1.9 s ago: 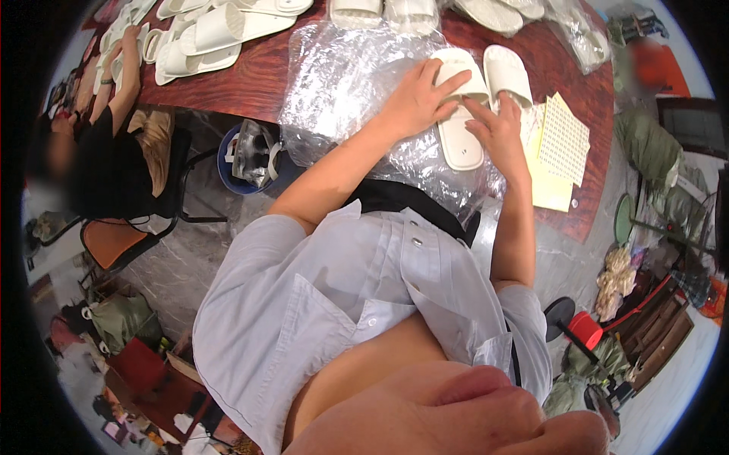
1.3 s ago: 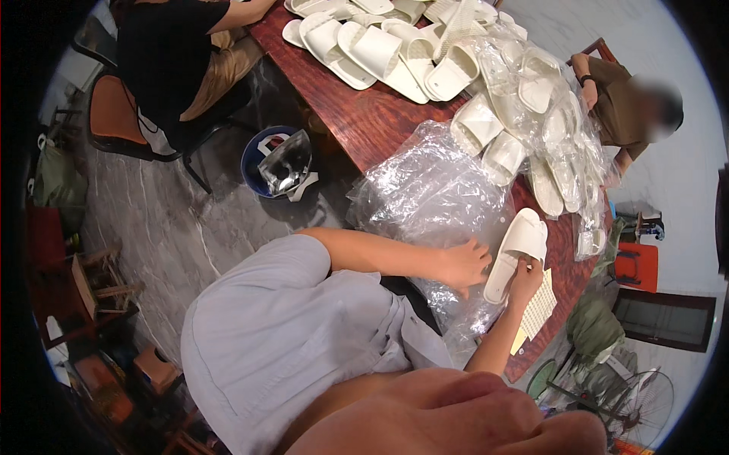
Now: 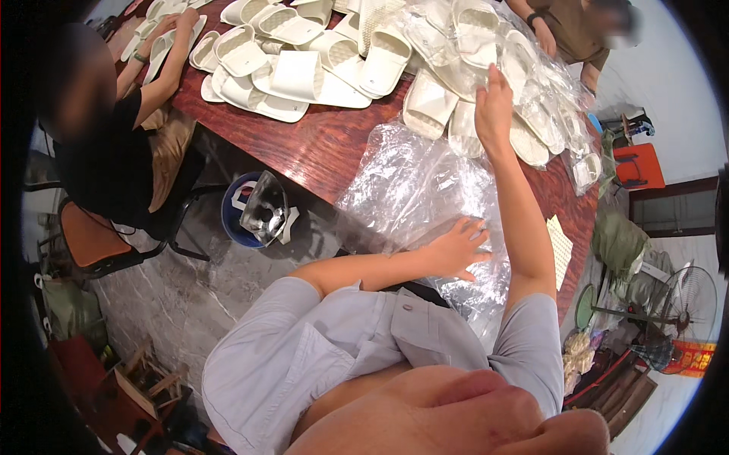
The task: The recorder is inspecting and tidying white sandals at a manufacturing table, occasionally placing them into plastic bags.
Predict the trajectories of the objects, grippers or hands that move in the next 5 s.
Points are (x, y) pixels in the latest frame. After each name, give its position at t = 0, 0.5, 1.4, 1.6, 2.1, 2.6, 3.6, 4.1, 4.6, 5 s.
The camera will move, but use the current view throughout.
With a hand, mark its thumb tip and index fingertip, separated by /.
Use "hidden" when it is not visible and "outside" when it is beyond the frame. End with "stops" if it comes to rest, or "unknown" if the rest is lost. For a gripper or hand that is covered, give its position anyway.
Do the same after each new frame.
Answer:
pair of white sandals: (480, 36) (481, 37) (556, 142) (489, 220) (472, 221) (469, 242) (457, 235) (455, 227) (470, 230) (473, 232)
clear plastic bag: (484, 43) (488, 47) (569, 185) (508, 256) (487, 243) (481, 255) (472, 248) (472, 243) (469, 230) (474, 237)
left hand: (473, 281)/(491, 256) (472, 282)/(492, 256) (470, 277)/(491, 252) (475, 272)/(489, 249) (471, 357)/(497, 348) (454, 141)/(444, 141) (427, 156)/(408, 137) (425, 147)/(424, 128) (388, 114)/(380, 114) (473, 166)/(494, 132)
right hand: (480, 88)/(491, 65) (470, 45)/(483, 35) (574, 154)/(575, 149) (517, 245)/(515, 244) (472, 224)/(470, 220) (465, 254)/(464, 251) (459, 246)/(456, 242) (453, 237)/(451, 230) (468, 239)/(467, 234) (472, 240)/(472, 237)

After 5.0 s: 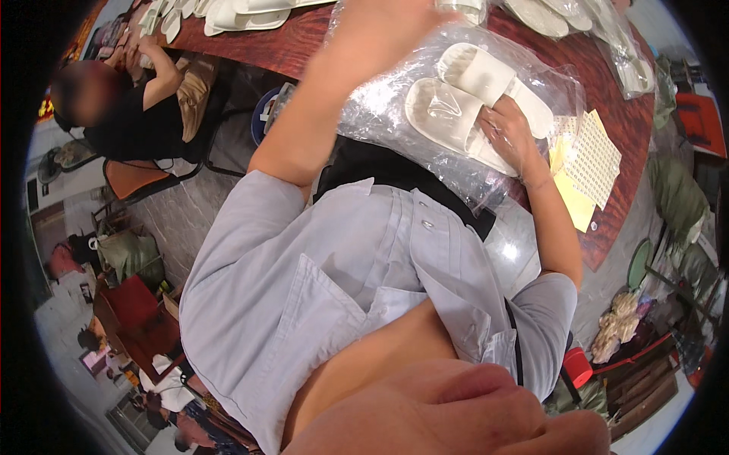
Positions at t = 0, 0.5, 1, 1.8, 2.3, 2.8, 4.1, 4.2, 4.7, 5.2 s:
pair of white sandals: (474, 105) (497, 112) (605, 163) (517, 88) (515, 96) stops
clear plastic bag: (467, 105) (444, 94) (439, 106) (412, 83) stops
small round size sticker: hidden hidden hidden (501, 95) (491, 96) (489, 96) (488, 95) (489, 96) (498, 107) (481, 126)
left hand: (437, 16)/outside (477, 89)/(480, 54) (482, 95)/(485, 56) (473, 90)/(478, 56) (467, 87)/(472, 51) (470, 86)/(475, 51) (470, 90)/(476, 56) stops
right hand: (481, 120)/(479, 115) (507, 126)/(506, 120) (617, 192)/(618, 181) (513, 94)/(515, 83) (558, 128)/(556, 115) (494, 97)/(497, 93) (490, 95)/(494, 92) (491, 95)/(494, 93) (497, 105)/(498, 104) (482, 128)/(490, 123)

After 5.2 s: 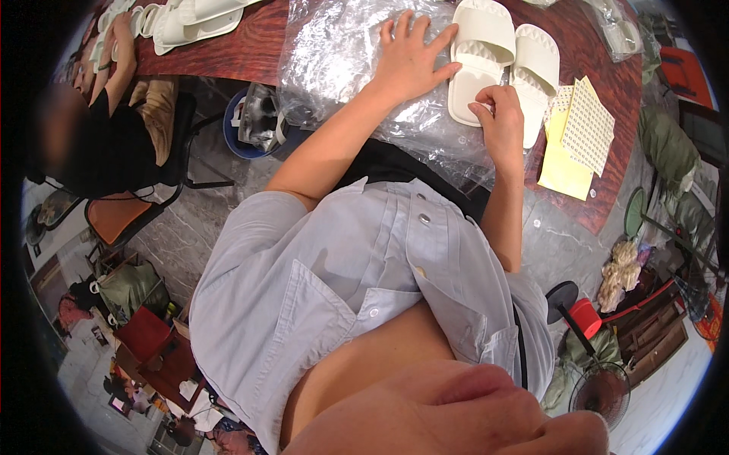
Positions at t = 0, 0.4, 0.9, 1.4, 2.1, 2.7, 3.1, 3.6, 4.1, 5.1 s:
pair of white sandals: (503, 68) (503, 68) (503, 68) (508, 56) outside hidden hidden hidden hidden hidden
pair of white sandals: hidden hidden hidden hidden hidden hidden outside outside outside (468, 58)
clear plastic bag: hidden hidden hidden hidden hidden hidden hidden outside hidden (500, 83)
small round size sticker: (470, 105) (474, 106) (474, 106) (494, 106) hidden hidden hidden hidden hidden hidden
left hand: (456, 66)/(457, 31) (456, 64)/(458, 31) (457, 64)/(456, 28) (464, 68)/(464, 31) (479, 105)/(493, 70) (476, 106)/(492, 70) (473, 105)/(489, 70) (465, 108)/(486, 72) (471, 104)/(481, 72) (486, 124)/(494, 94)
right hand: (472, 106)/(480, 100) (476, 102)/(487, 97) (485, 99)/(491, 95) (506, 62)/(518, 60) outside outside unknown

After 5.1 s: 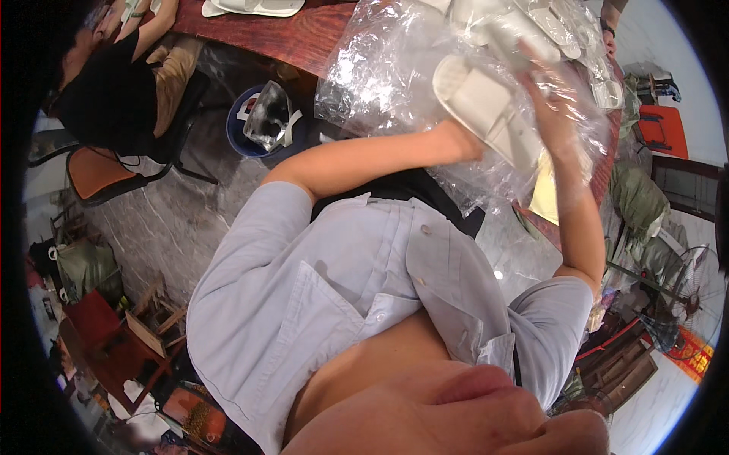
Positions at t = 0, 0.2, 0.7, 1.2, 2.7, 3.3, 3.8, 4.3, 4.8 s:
pair of white sandals: (497, 91) (485, 86) (477, 105) (460, 108) (503, 129) (588, 176) (501, 102) (501, 110) (500, 111)
clear plastic bag: (518, 114) (507, 120) (497, 129) (469, 123) (456, 105) (450, 109) (423, 108) stops
left hand: (487, 156)/(497, 132) (488, 171)/(504, 169) (439, 40)/(446, 26) (393, 14)/(406, 22) (472, 116)/(484, 80) (466, 124)/(479, 94) (464, 116)/(465, 87) (449, 116)/(458, 92) (453, 88)/(462, 67)
right hand: (524, 78)/(523, 45) (495, 91)/(481, 67) (482, 118)/(475, 81) (466, 124)/(440, 105) (503, 135)/(494, 111) (596, 182)/(610, 163) (504, 93)/(517, 70) (522, 132)/(525, 118) (477, 136)/(481, 128)

